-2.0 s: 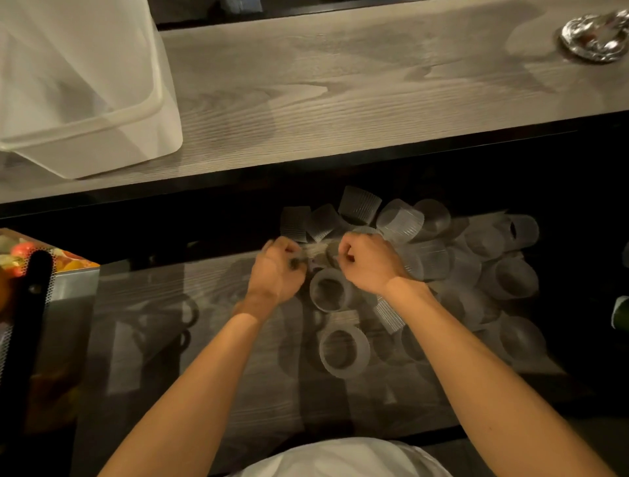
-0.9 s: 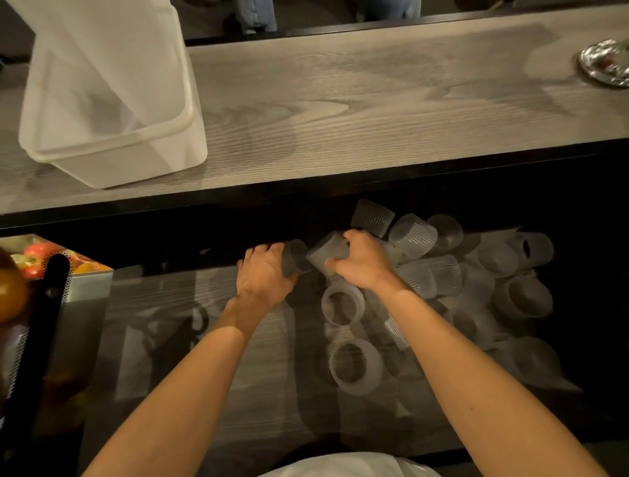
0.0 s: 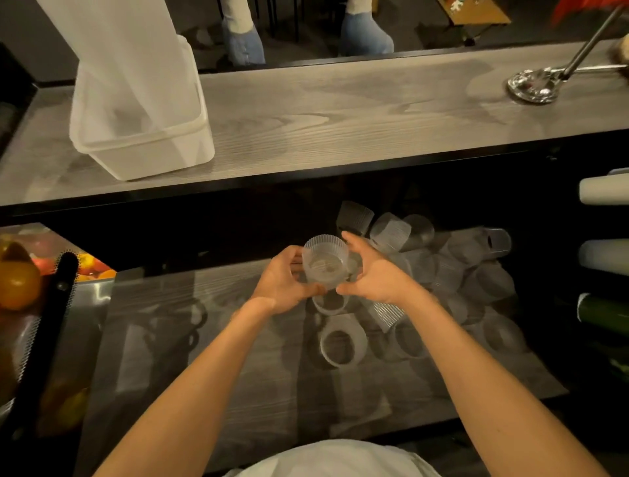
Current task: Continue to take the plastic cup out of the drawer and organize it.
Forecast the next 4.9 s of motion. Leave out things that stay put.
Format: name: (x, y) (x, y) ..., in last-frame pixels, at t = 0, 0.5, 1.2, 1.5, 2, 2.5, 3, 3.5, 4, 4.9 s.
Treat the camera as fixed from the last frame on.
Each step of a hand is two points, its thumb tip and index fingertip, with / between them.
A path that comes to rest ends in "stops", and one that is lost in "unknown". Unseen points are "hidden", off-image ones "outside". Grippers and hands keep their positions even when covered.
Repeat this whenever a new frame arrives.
clear ribbed plastic cup: (325, 260) (333, 288) (338, 285) (354, 308) (354, 356) (350, 366) hidden hidden hidden hidden
clear ribbed plastic cup: (355, 218) (355, 218) (355, 218) (355, 218) (355, 218) (355, 218) (355, 218) (355, 217) (338, 227) (312, 262)
left hand: (330, 290)/(313, 256) (327, 312)/(316, 271) (325, 292)/(319, 273) (328, 287)/(332, 275) (325, 315)/(332, 306) (322, 330)/(326, 319) (329, 268)/(326, 257) (350, 216)/(336, 226) (336, 226)/(319, 238) (309, 282)/(297, 253)
right hand: (335, 290)/(341, 233) (348, 302)/(343, 264) (349, 286)/(350, 265) (366, 279)/(365, 279) (364, 319)/(364, 314) (357, 337)/(362, 330) (376, 271)/(375, 266) (359, 225)/(362, 221) (346, 234)/(352, 230) (330, 267)/(325, 253)

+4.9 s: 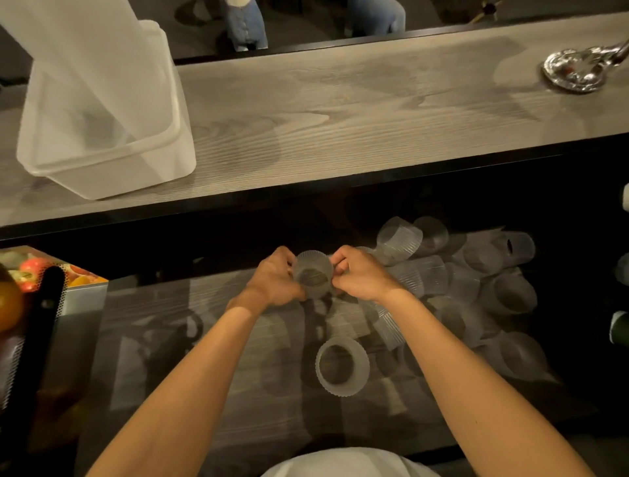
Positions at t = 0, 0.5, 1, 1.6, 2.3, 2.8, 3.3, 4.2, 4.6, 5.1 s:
clear ribbed plastic cup: (378, 297) (378, 297) (378, 297) (378, 297) (378, 297) (375, 302) (378, 298) (406, 299) (372, 328) (344, 364)
left hand: (310, 297)/(297, 264) (302, 300)/(298, 266) (391, 254)/(380, 244) (390, 235)/(381, 236) (383, 246)/(377, 239) (360, 294)/(355, 284) (367, 294)/(364, 284) (398, 305)/(398, 291) (366, 311)/(368, 307) (331, 348)/(338, 338)
right hand: (333, 281)/(327, 265) (345, 281)/(337, 263) (417, 251)/(419, 232) (429, 243)/(422, 227) (417, 256)/(418, 236) (389, 301)/(380, 289) (395, 304)/(392, 296) (418, 323)/(413, 301) (389, 319)/(388, 325) (353, 360)/(360, 349)

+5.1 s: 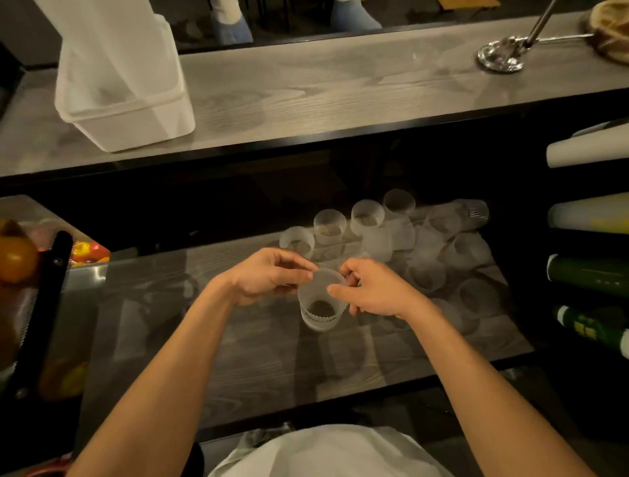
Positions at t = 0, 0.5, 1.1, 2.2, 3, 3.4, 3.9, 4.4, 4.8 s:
clear ribbed plastic cup: (364, 278) (360, 278) (356, 270) (327, 292) hidden hidden hidden hidden hidden
clear ribbed plastic cup: (377, 244) (377, 244) (377, 244) (377, 244) (377, 244) (378, 241) (369, 244) (368, 212) (369, 207)
left hand: (310, 279)/(316, 273) (328, 260)/(334, 252) (344, 267)/(349, 258) (310, 278)/(317, 261) (343, 243)/(346, 231) (377, 248)/(376, 222) (375, 260)/(367, 230) (366, 223)/(360, 195) (365, 220)/(360, 200)
right hand: (328, 288)/(335, 282) (374, 283)/(369, 271) (368, 280)/(367, 255) (349, 274)/(349, 283) (382, 256)/(379, 259) (385, 246)/(394, 240) (379, 244)/(371, 236) (384, 219)/(383, 201) (380, 218)/(378, 207)

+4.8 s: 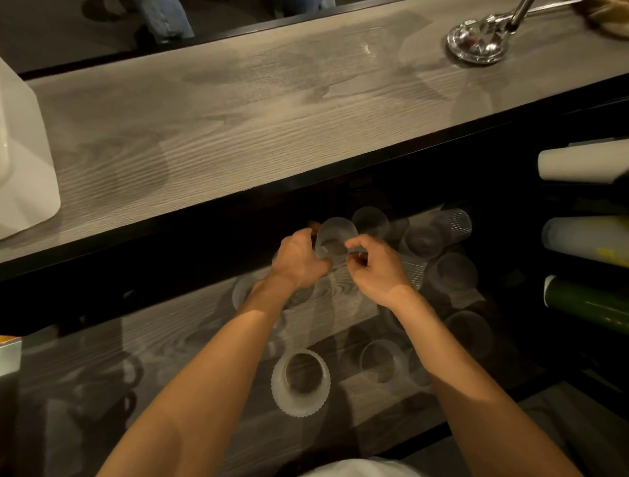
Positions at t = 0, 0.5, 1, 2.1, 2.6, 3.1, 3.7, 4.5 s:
clear ribbed plastic cup: (336, 240) (336, 235) (340, 255) hidden hidden hidden hidden hidden
clear ribbed plastic cup: hidden hidden hidden (382, 238) (371, 224) (363, 229) hidden hidden
clear ribbed plastic cup: (413, 272) (413, 272) (413, 272) (413, 272) (413, 272) (413, 272) (401, 270) (369, 227)
left hand: (332, 261)/(324, 233) (326, 254)/(317, 231) (337, 256)/(334, 228) (390, 249)/(370, 218) (367, 240)/(355, 225) (369, 238)/(351, 229) (389, 270)/(379, 257) (360, 232)/(357, 231)
right hand: (349, 259)/(346, 243) (350, 256)/(349, 242) (390, 257)/(386, 247) (409, 242)/(405, 236) (390, 232)/(390, 215) (406, 245)/(403, 232) (409, 283)/(406, 248) (382, 250)/(382, 210)

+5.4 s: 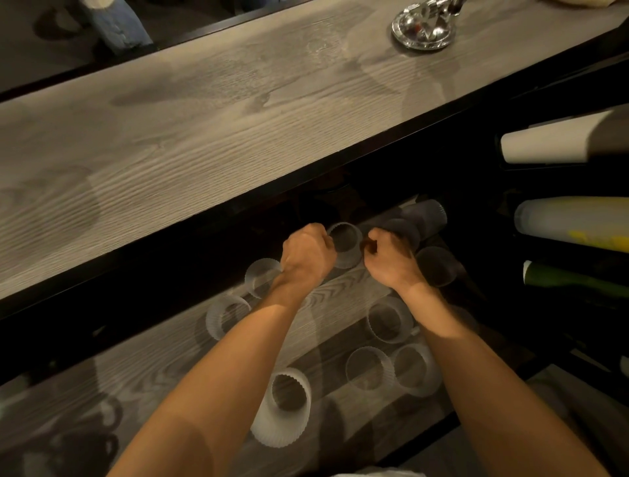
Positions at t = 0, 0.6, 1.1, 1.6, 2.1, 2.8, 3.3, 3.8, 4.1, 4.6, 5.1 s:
clear ribbed plastic cup: (344, 246) (358, 263) (356, 269) (356, 269) (356, 269) (356, 269) (356, 269) hidden hidden hidden hidden
clear ribbed plastic cup: (400, 233) (400, 233) (400, 233) (400, 233) (396, 239) (392, 247) hidden hidden hidden hidden hidden
clear ribbed plastic cup: (429, 216) (429, 216) (429, 216) (415, 205) (393, 234) (388, 247) (358, 243) (351, 261) (350, 252) (301, 257) (286, 262)
left hand: (328, 234)/(328, 242) (356, 250)/(338, 224) (405, 233)/(400, 197) (405, 215)/(413, 184) (378, 221)/(386, 212) (374, 240)/(377, 225) (339, 224)/(346, 217) (335, 251)/(336, 245) (335, 247)/(337, 230) (280, 258)/(277, 242) (257, 266)/(259, 250)
right hand: (367, 249)/(368, 254) (388, 259)/(382, 247) (419, 246)/(433, 221) (426, 226)/(437, 204) (409, 248)/(405, 243) (403, 261)/(406, 250) (379, 249)/(380, 242) (372, 264)/(372, 247) (371, 258)/(370, 233) (321, 261)/(316, 238) (308, 246)/(299, 232)

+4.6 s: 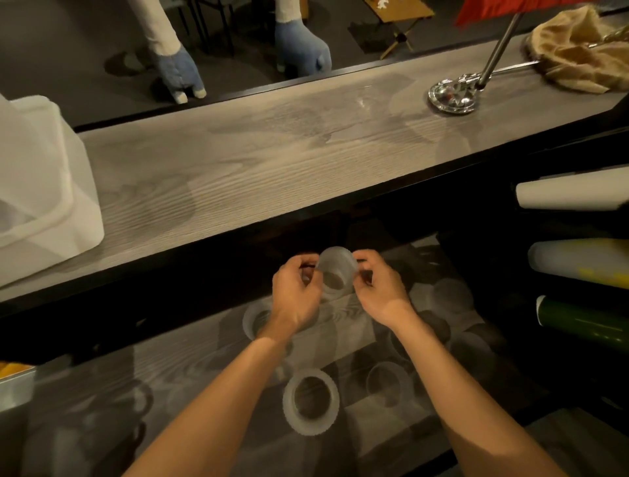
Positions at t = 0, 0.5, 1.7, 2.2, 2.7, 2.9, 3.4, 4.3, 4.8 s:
clear ribbed plastic cup: (336, 270) (324, 272) (252, 321) (274, 302) (423, 328) (426, 334) (435, 334) (482, 288) (478, 294)
left hand: (319, 269)/(317, 255) (300, 272)/(303, 259) (228, 315)/(233, 309) (253, 300)/(255, 282) (409, 312)/(405, 291) (415, 320)/(408, 299) (428, 356)/(419, 304) (465, 309)/(464, 266) (465, 315)/(463, 272)
right hand: (353, 275)/(351, 256) (346, 260)/(338, 248) (271, 307)/(266, 289) (298, 290)/(289, 275) (449, 323)/(439, 312) (451, 332)/(441, 319) (461, 334)/(448, 319) (486, 312)/(498, 282) (476, 318)/(488, 285)

